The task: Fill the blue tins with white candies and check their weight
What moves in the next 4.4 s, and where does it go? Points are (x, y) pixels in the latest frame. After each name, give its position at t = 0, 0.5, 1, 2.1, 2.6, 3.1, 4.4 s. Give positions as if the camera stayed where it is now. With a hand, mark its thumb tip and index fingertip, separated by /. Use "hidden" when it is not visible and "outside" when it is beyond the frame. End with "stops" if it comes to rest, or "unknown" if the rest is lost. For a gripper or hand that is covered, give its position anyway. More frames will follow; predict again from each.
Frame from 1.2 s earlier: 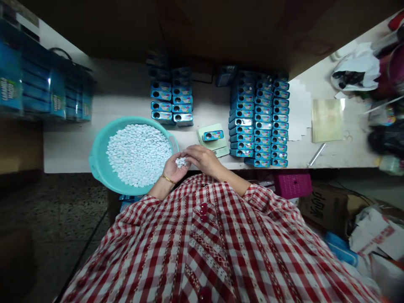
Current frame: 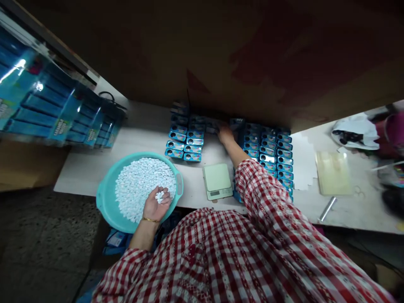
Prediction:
blue tin: (237, 126) (234, 125) (218, 177) (221, 179) (220, 177) (211, 180) (220, 180)
handful of white candies: (160, 196) (167, 194) (185, 193) (187, 209) (198, 186) hidden (190, 193)
left hand: (160, 188)/(160, 189) (168, 185)/(168, 186) (187, 185)/(191, 184) (189, 200)/(195, 198) (198, 178)/(204, 178) unknown
right hand: (219, 129)/(217, 122) (241, 125)/(238, 121) (220, 182)/(218, 173) (213, 198)/(210, 193) (223, 182)/(223, 173) (205, 192)/(200, 185) (235, 185)/(238, 173)

